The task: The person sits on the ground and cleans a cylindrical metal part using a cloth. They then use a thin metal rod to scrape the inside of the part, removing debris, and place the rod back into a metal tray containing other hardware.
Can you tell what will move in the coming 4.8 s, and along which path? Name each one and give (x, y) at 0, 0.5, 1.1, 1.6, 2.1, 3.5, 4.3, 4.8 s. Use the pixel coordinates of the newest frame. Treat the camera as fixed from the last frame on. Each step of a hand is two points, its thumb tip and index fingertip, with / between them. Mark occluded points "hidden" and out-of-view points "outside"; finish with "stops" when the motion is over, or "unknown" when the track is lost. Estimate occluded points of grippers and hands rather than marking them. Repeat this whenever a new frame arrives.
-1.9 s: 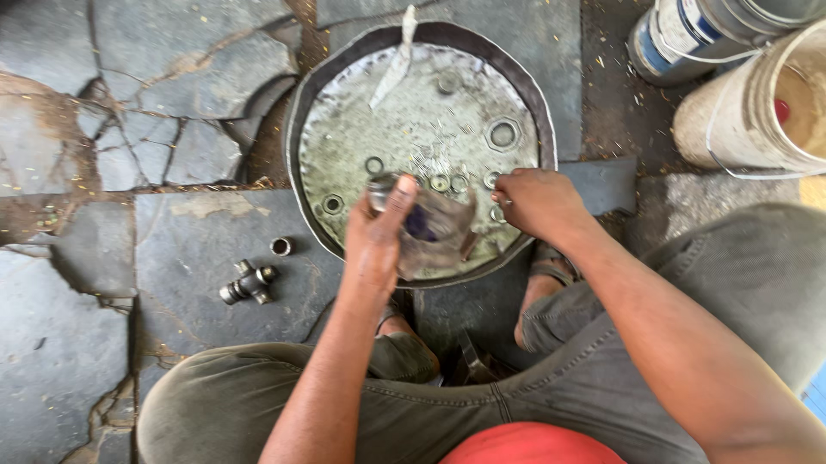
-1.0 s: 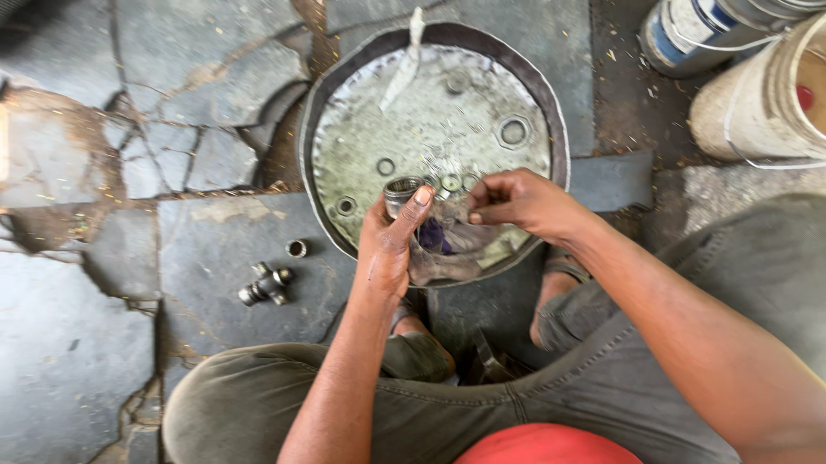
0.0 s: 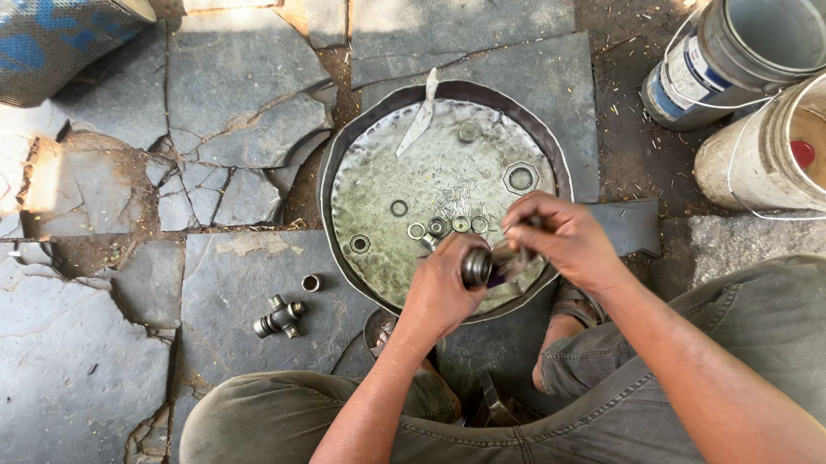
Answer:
cylindrical metal bearing cup: (476, 267) (478, 276) (474, 284) (468, 285) (476, 298) (479, 291) (477, 281) (478, 288)
dirty purple cloth: (508, 259) (498, 275) (495, 291) (487, 302) (488, 314) (494, 308) (497, 286) (493, 301)
left hand: (483, 286)/(481, 249) (472, 289)/(479, 249) (465, 303)/(476, 261) (469, 301)/(475, 266) (491, 311)/(476, 281) (494, 302)/(479, 267) (471, 288)/(468, 260) (486, 301)/(474, 268)
right hand: (515, 235)/(510, 227) (491, 265)/(487, 256) (490, 277)/(483, 271) (489, 293)/(478, 271) (485, 296)/(474, 279) (487, 287)/(483, 271) (489, 275)/(484, 256) (488, 284)/(484, 268)

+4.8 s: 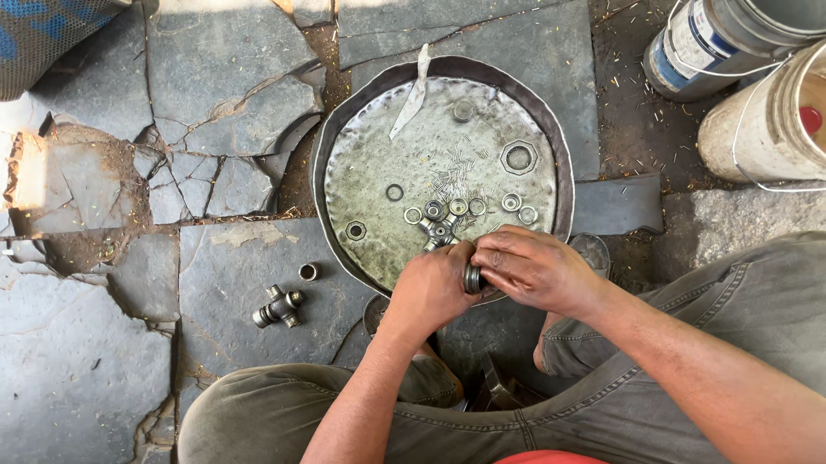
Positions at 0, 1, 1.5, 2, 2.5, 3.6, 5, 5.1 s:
cylindrical metal bearing cup: (472, 278) (470, 282) (471, 271) (472, 263) (422, 245) (405, 224) (460, 254) (454, 247)
dirty purple cloth: (488, 291) (487, 300) (413, 247) (503, 277) (475, 252) (501, 252) (489, 279) (484, 258)
left hand: (481, 291)/(468, 258) (489, 301)/(473, 261) (473, 293)/(463, 252) (479, 268)/(465, 245) (462, 259)/(437, 235) (432, 231)/(406, 211) (467, 272)/(455, 254) (471, 268)/(454, 245)
right hand: (481, 275)/(476, 259) (482, 280)/(471, 262) (483, 265)/(479, 247) (488, 251)/(482, 241) (501, 226)/(492, 209) (530, 208)/(519, 201) (476, 268)/(476, 258) (485, 261)/(486, 256)

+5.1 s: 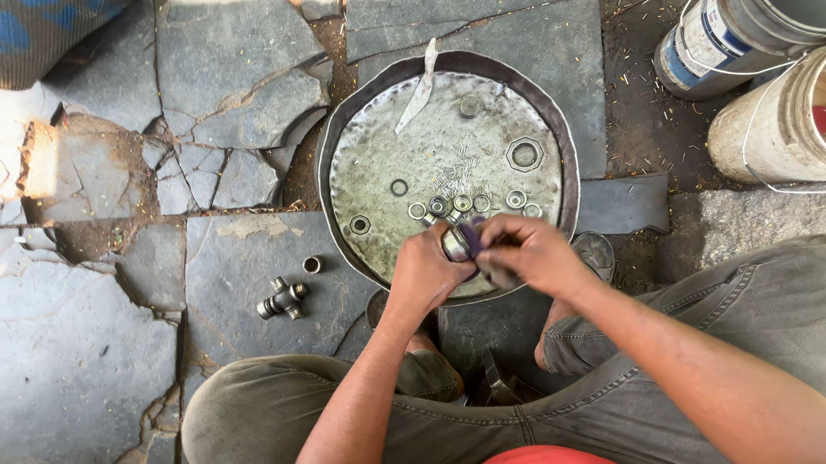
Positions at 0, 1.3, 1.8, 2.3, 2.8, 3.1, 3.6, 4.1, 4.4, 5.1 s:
cylindrical metal bearing cup: (456, 244) (474, 271) (489, 259) (489, 263) (486, 265) (479, 278) (476, 274) (473, 281) (479, 277) (476, 273)
dirty purple cloth: (485, 255) (474, 247) (493, 232) (491, 289) (473, 288) (477, 300) (495, 278) (469, 304) (493, 271) (496, 267)
left hand: (472, 265)/(455, 241) (473, 285)/(468, 261) (500, 284)/(483, 235) (477, 286)/(485, 237) (463, 239)/(490, 240) (464, 241)/(473, 260) (452, 244)/(464, 265) (465, 255)/(475, 262) (461, 240)/(467, 275) (463, 241)/(469, 256)
right hand: (486, 259)/(487, 254) (489, 270)/(479, 252) (511, 259)/(510, 247) (505, 267)/(505, 253) (499, 268)/(498, 253) (491, 271)/(487, 260) (488, 269)/(488, 247) (479, 281)/(473, 266) (483, 273)/(482, 256) (487, 267)/(486, 249)

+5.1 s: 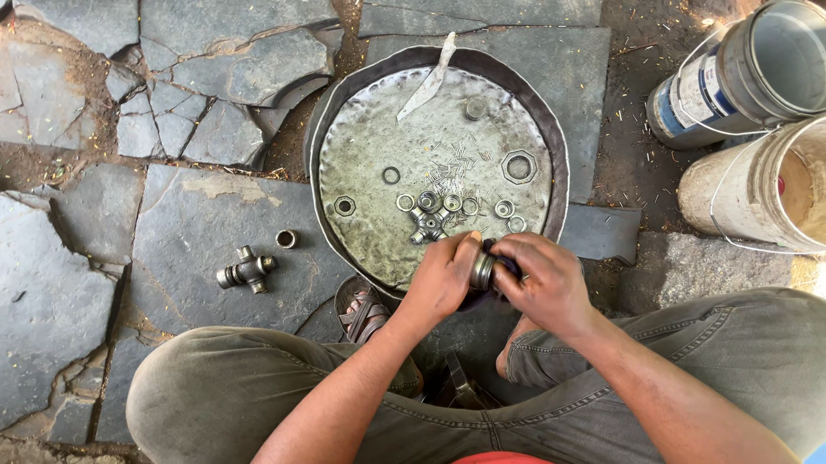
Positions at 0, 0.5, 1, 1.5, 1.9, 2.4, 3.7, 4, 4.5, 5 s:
cylindrical metal bearing cup: (483, 269) (484, 272) (480, 265) (471, 287) (466, 286) (474, 289) (464, 287) (459, 285) stops
dirty purple cloth: (503, 267) (501, 272) (492, 288) (478, 304) (480, 304) (486, 308) (458, 315) (472, 296) (461, 302) (469, 300)
left hand: (475, 235)/(475, 252) (471, 234)/(466, 266) (472, 237)/(470, 249) (469, 251)/(464, 279) (453, 256)/(449, 288) (460, 267)/(465, 267) (455, 255)/(476, 255) (448, 257)/(464, 244) (454, 251)/(468, 236) (445, 262)/(456, 247)
right hand: (495, 265)/(499, 247) (496, 263)/(499, 247) (494, 260)/(497, 242) (485, 278)/(487, 255) (479, 286)/(484, 269) (489, 283)/(491, 264) (477, 286)/(478, 267) (470, 280)/(471, 260) (466, 275)/(471, 255) (464, 281)/(465, 264)

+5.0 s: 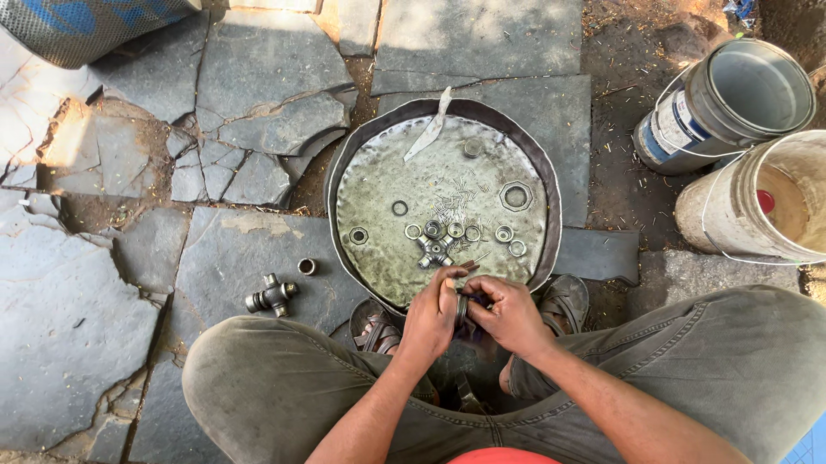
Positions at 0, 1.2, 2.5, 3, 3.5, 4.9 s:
cylindrical metal bearing cup: (461, 307) (449, 289) (450, 292) (461, 307) (459, 316) (449, 303)
dirty purple cloth: (472, 322) (466, 314) (472, 299) (460, 331) (459, 339) (455, 326)
left hand: (448, 286)/(459, 274) (437, 266)/(454, 257) (444, 263)/(462, 265) (462, 276)/(464, 290) (456, 282)/(453, 291) (445, 274)/(460, 272)
right hand: (468, 305)/(469, 290) (464, 293)/(461, 282) (481, 273)/(479, 268) (483, 303)/(480, 290) (481, 304)/(473, 296) (466, 299)/(463, 283)

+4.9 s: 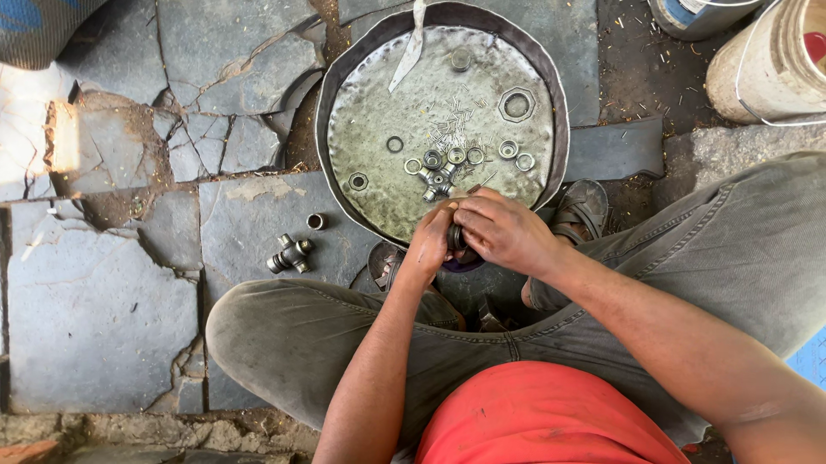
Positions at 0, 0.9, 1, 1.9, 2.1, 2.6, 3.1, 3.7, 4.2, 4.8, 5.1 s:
cylindrical metal bearing cup: (456, 238) (460, 234) (459, 230) (459, 227) (457, 227) (460, 227) (458, 232) (446, 229) (444, 222) (454, 229) (464, 237)
dirty purple cloth: (462, 260) (465, 258) (464, 256) (464, 252) (464, 249) (473, 249) (470, 255) (466, 251) (469, 238) (467, 256) (468, 268)
left hand: (445, 209)/(463, 204) (450, 202)/(466, 204) (449, 201)/(465, 198) (446, 199)/(464, 199) (444, 203)/(457, 194) (452, 207)/(453, 189) (445, 202)/(466, 196) (425, 198)/(457, 199) (424, 196)/(460, 202) (441, 201)/(457, 222) (455, 214)/(467, 231)
right hand: (465, 231)/(459, 216) (465, 228)/(463, 213) (469, 225)/(463, 208) (468, 223)/(465, 206) (469, 222)/(466, 206) (467, 222)/(463, 213) (471, 226)/(466, 212) (471, 221)/(467, 216) (481, 205)/(482, 199) (463, 227)/(460, 213) (467, 233)/(462, 214)

